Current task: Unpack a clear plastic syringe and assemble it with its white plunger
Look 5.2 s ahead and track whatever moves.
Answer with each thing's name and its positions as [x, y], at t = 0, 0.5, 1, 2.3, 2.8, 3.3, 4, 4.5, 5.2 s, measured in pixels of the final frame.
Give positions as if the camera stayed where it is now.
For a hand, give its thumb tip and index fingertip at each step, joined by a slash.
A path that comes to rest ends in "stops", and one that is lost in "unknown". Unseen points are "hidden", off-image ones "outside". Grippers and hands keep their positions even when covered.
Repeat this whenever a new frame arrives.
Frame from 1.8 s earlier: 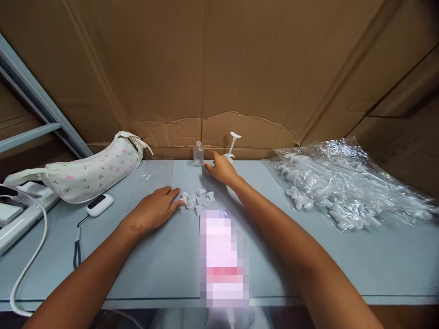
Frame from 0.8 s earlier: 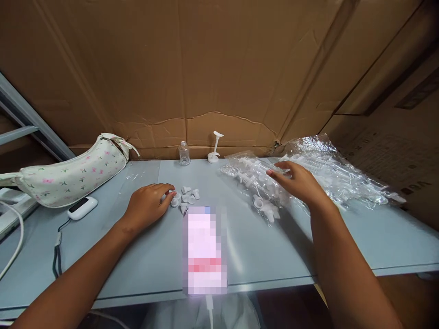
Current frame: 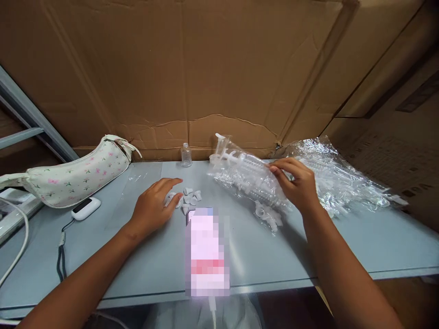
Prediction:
clear syringe with white plunger: [244, 166] [219, 181] [215, 185] [195, 184] [187, 169] [184, 177] [174, 181] [174, 182] [177, 178]
clear plastic bag: [246, 172] [217, 186] [211, 190] [204, 191] [213, 170] [237, 161] [247, 157] [250, 154] [259, 146]
bunch of small white nozzles: hidden hidden hidden [226, 196] [227, 174] [249, 167] [250, 168] [205, 189] [195, 192]
white syringe tip: hidden hidden hidden hidden hidden [210, 173] [197, 181] [197, 181] [197, 176]
left hand: [179, 192]/[181, 182] [184, 203]/[191, 195] [172, 191]/[175, 188] [181, 188]/[182, 182] [172, 179]/[170, 173] [168, 181]/[167, 177] [163, 182]/[159, 178] [163, 182]/[159, 178] [167, 181]/[164, 177]
right hand: [270, 167]/[266, 170] [248, 184]/[240, 184] [241, 191]/[233, 187] [243, 179]/[240, 177] [239, 177]/[234, 184] [263, 165]/[260, 167] [284, 157]/[270, 165] [291, 155]/[270, 154] [312, 156]/[282, 153]

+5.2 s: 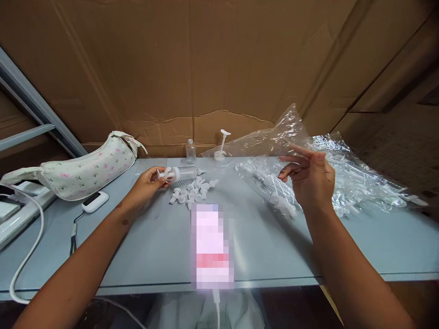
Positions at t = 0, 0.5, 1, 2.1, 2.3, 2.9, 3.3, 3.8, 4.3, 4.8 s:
clear syringe with white plunger: [182, 174] [188, 171] [190, 173] stops
clear plastic bag: [266, 142] [271, 138] [239, 156] [216, 231] [215, 233] [211, 237] [206, 239] [205, 242] [205, 244] [205, 236]
white syringe tip: [202, 172] [207, 170] [209, 169] stops
left hand: [173, 177]/[169, 172] [178, 176]/[172, 164] [178, 178]/[176, 161] [203, 204]/[210, 181] [201, 203]/[206, 177] [198, 199]/[207, 184] [194, 197]/[205, 185] [192, 205]/[197, 174] [202, 204]/[205, 180] [200, 200]/[195, 172]
right hand: [323, 151]/[290, 149] [335, 146]/[300, 150] [292, 152]/[280, 157] [243, 179]/[235, 171] [244, 178]/[236, 171] [245, 178]/[235, 175] [243, 180]/[233, 176] [240, 184]/[231, 181] [229, 194]/[219, 192] [230, 198]/[221, 176]

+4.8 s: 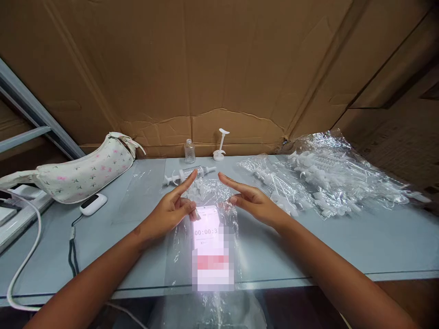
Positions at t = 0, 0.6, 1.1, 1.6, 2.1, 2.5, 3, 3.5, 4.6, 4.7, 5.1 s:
clear syringe with white plunger: [190, 174] [190, 174] [190, 174] [190, 174] [190, 174] [190, 174] [190, 174] [190, 174] [184, 172] [184, 166] [198, 175]
clear plastic bag: [204, 238] [205, 196] [216, 179] [219, 165] [213, 154] [205, 153] [149, 168] [144, 188] [149, 187] [149, 188] [143, 185]
white syringe tip: [211, 169] [211, 169] [211, 169] [211, 169] [211, 169] [211, 169] [211, 169] [211, 169] hidden hidden [178, 196]
left hand: [198, 201]/[194, 173] [197, 203]/[197, 172] [192, 201]/[192, 170] [196, 202]/[201, 177] [191, 197]/[195, 171] [184, 195]/[186, 163] [136, 178]/[137, 164] [132, 197]/[127, 195] [152, 189]/[150, 180] [152, 186]/[150, 177] [189, 197]/[189, 185]
right hand: [229, 199]/[220, 177] [232, 197]/[223, 173] [240, 187]/[234, 162] [239, 188]/[241, 155] [221, 206]/[217, 174] [226, 201]/[221, 170] [242, 189]/[236, 182] [227, 196]/[222, 188] [188, 177]/[185, 170] [189, 171]/[186, 162] [208, 176]/[212, 160]

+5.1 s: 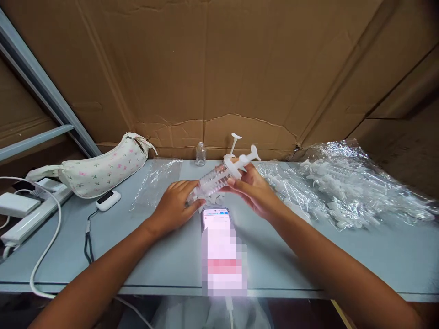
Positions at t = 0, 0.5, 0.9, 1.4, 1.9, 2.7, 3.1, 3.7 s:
clear syringe with white plunger: [219, 177] [228, 191] [235, 195] [229, 188] [227, 189] [230, 187] [234, 188] [252, 180]
white syringe tip: [191, 196] [197, 201] [198, 204] [193, 196] [192, 190] [191, 192] [195, 195] [198, 192]
left hand: [203, 198]/[202, 187] [205, 206]/[197, 203] [204, 197]/[197, 217] [200, 198]/[198, 195] [197, 189]/[198, 190] [202, 196]/[198, 190] [199, 188]/[194, 208] [203, 194]/[204, 188]
right hand: [227, 179]/[228, 163] [240, 175]/[236, 183] [250, 187]/[241, 183] [244, 178]/[234, 176] [242, 182]/[233, 177] [245, 178]/[235, 172] [249, 179]/[237, 174] [259, 168]/[252, 166]

